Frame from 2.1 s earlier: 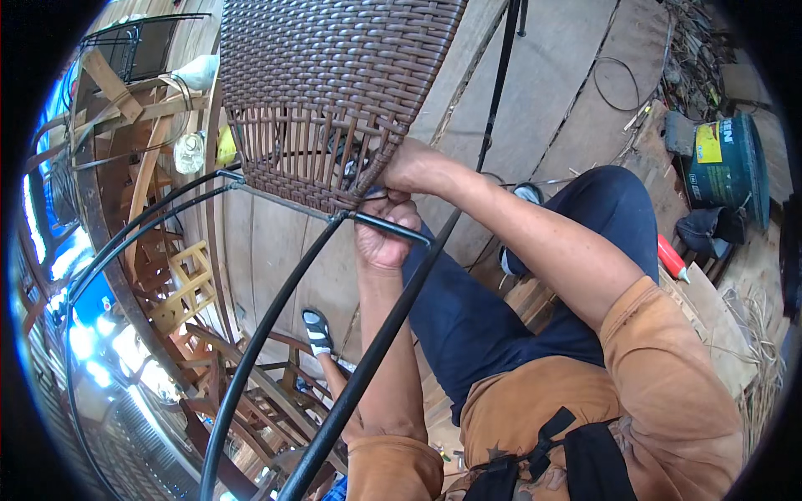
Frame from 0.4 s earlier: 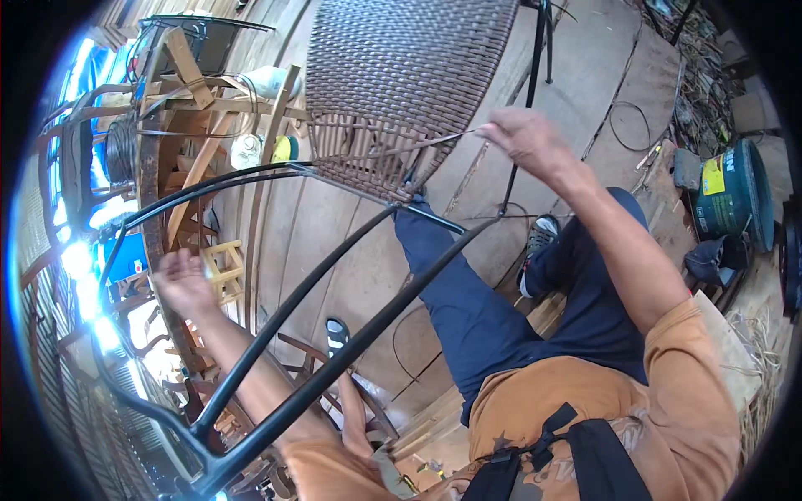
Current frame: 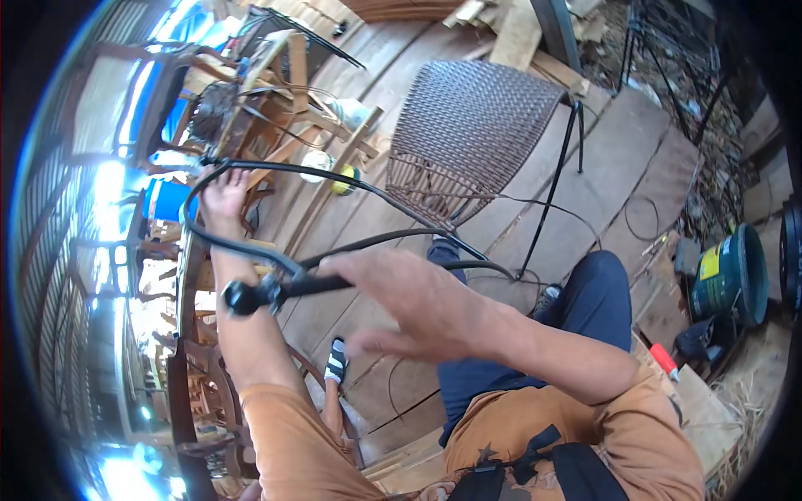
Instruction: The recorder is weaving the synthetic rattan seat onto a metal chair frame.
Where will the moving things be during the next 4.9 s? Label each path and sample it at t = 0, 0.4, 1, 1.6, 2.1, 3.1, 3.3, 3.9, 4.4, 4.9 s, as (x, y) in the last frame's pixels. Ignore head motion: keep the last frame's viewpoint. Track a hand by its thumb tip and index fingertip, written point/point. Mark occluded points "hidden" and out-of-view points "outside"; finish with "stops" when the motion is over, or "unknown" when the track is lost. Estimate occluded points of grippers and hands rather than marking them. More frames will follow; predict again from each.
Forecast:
metal chair with woven rattan seat: (457, 157) (452, 167) (393, 253) (365, 305) (357, 292) (371, 212) (416, 186) (380, 120) (399, 115) (456, 146)
left hand: (198, 172)/(211, 164) (183, 164)/(213, 143) (174, 315)/(197, 293) (194, 387)/(206, 359) (191, 369)/(203, 349) (204, 338)/(219, 310) (198, 278)/(218, 254) outside unknown
right hand: (353, 336)/(341, 272) (483, 282)/(476, 285) (548, 371)/(527, 346) (530, 332)/(503, 290) (517, 241)/(502, 228) (478, 8)/(462, 19) (494, 9)/(481, 14) (460, 232)/(450, 239) (507, 238)/(504, 256) (508, 232)/(510, 253)

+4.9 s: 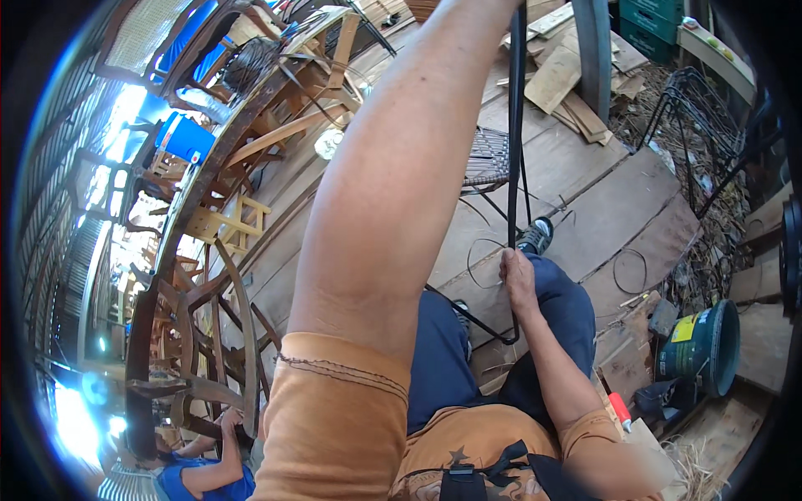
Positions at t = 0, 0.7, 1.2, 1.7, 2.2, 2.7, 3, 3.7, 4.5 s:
metal chair with woven rattan seat: (486, 157) (432, 157) (436, 156) (435, 158) (434, 164) stops
brown synthetic rattan strand: hidden (465, 186) (492, 185) (491, 202) (494, 208) (486, 229) (495, 263) (482, 254) (472, 242)
left hand: outside (502, 199)/(491, 174) (510, 183)/(502, 168) (495, 211)/(501, 219) (503, 283)/(505, 280) (475, 243)/(491, 256) (489, 335)/(488, 333) (468, 258)/(470, 252) (493, 191)/(492, 174)
right hand: (509, 249)/(506, 269) (520, 229)/(514, 252) (519, 228)/(516, 251) (518, 231)/(513, 247) (498, 217)/(498, 228) (488, 276)/(490, 268) (529, 260)/(493, 270) (550, 292)/(540, 296) (506, 187)/(509, 185)

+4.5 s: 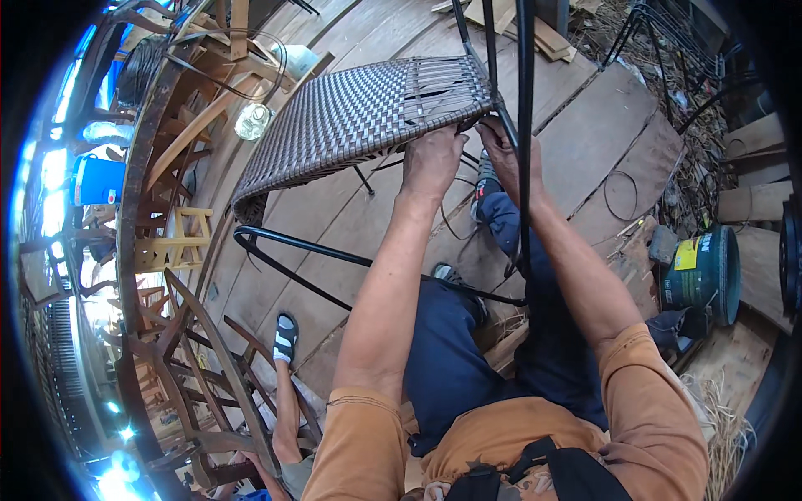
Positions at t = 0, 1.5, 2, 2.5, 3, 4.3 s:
brown synthetic rattan strand: (449, 207) (467, 221) (462, 227) (471, 223) (464, 160) (481, 151)
left hand: (463, 135)/(457, 114) (454, 141)/(450, 122) (456, 140)/(454, 118) (455, 162)/(450, 147) (442, 148)/(448, 143) (467, 144)/(477, 148)
right hand: (480, 129)/(483, 124) (489, 137)/(479, 126) (473, 117)/(470, 122) (469, 126)/(460, 126) (463, 136)/(457, 135) (483, 133)/(477, 132)

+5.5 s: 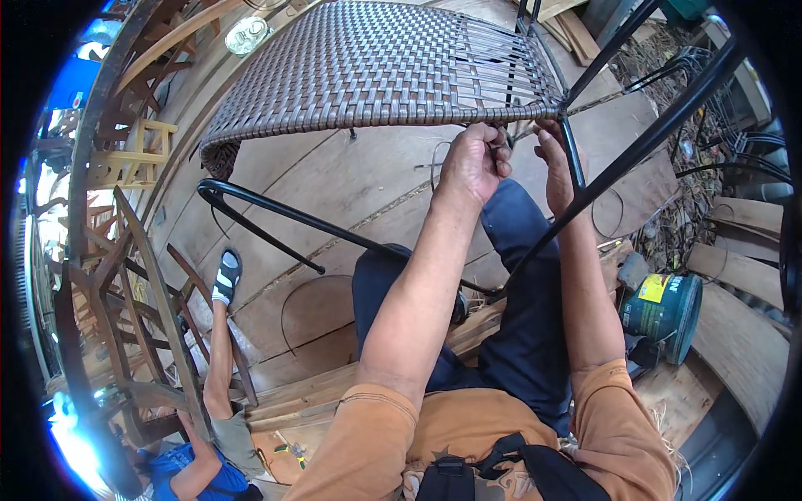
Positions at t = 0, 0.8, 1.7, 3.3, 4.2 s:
brown synthetic rattan strand: (511, 133) (489, 128) (474, 130) (475, 147) (480, 121)
left hand: (496, 127)/(498, 127) (490, 129)/(492, 127) (475, 121)/(487, 127) (477, 188)/(475, 187) (484, 139)/(491, 114)
right hand: (540, 129)/(533, 117) (529, 294)/(525, 285) (478, 120)/(479, 131) (462, 268)/(454, 259) (459, 332)/(461, 326)

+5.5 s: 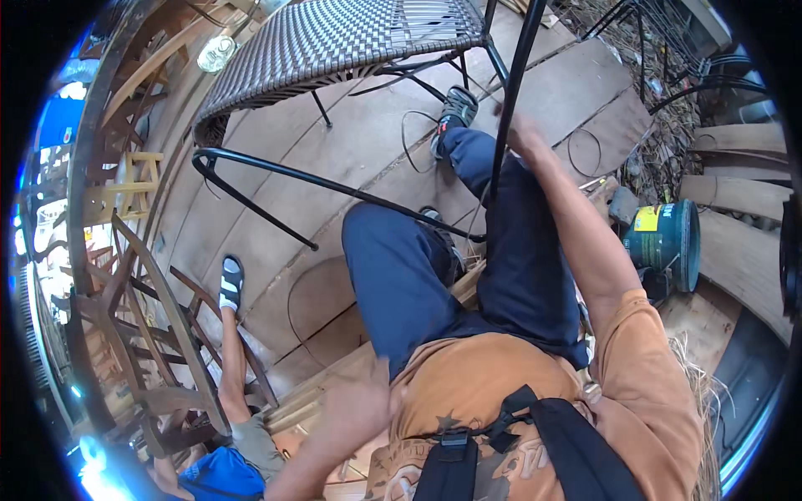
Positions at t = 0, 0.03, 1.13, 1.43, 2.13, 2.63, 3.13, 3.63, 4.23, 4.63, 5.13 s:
brown synthetic rattan strand: (457, 225) (460, 230) (416, 172) (391, 234) (459, 78) (418, 249) (581, 152) (560, 179) (475, 88) (471, 87) (455, 77)
left hand: (402, 379)/(385, 364) (406, 365)/(390, 342) (385, 320)/(368, 314) (402, 344)/(383, 321) (465, 184)/(456, 176) (387, 358)/(381, 358) (465, 75)/(460, 52) (477, 70)/(467, 50) (351, 363)/(346, 366) (430, 175)/(423, 144) (454, 73)/(449, 57)
right hand: (506, 117)/(502, 115) (525, 128)/(520, 125) (450, 79)/(436, 83) (510, 93)/(504, 93) (473, 71)/(466, 76) (508, 84)/(502, 91) (638, 230)/(637, 244) (588, 195)/(599, 177) (480, 81)/(469, 86) (479, 75)/(472, 79) (461, 72)/(450, 65)

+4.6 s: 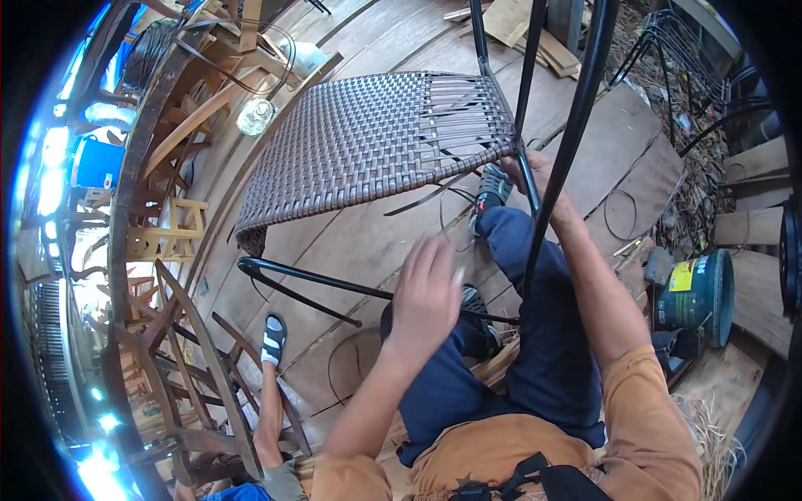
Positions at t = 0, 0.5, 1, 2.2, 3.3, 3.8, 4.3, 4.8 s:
metal chair with woven rattan seat: (382, 138) (382, 138) (382, 138) (382, 138) (382, 138) (369, 140) (334, 111) (321, 85)
brown synthetic rattan strand: (499, 169) (481, 164) (452, 206) (431, 166) (441, 167) (446, 177) (451, 187) (451, 187)
left hand: (457, 278)/(450, 248) (478, 168)/(473, 148) (447, 235)/(448, 225) (439, 192)/(436, 167) (449, 207)/(436, 177) (473, 159)/(477, 137) (467, 81)/(467, 65) (452, 49)/(458, 39)
right hand: (505, 158)/(498, 162) (487, 158)/(476, 149) (513, 249)/(505, 236) (522, 269)/(514, 257) (519, 270)/(514, 259) (513, 247)/(514, 237) (513, 172)/(514, 191) (511, 126)/(510, 147)

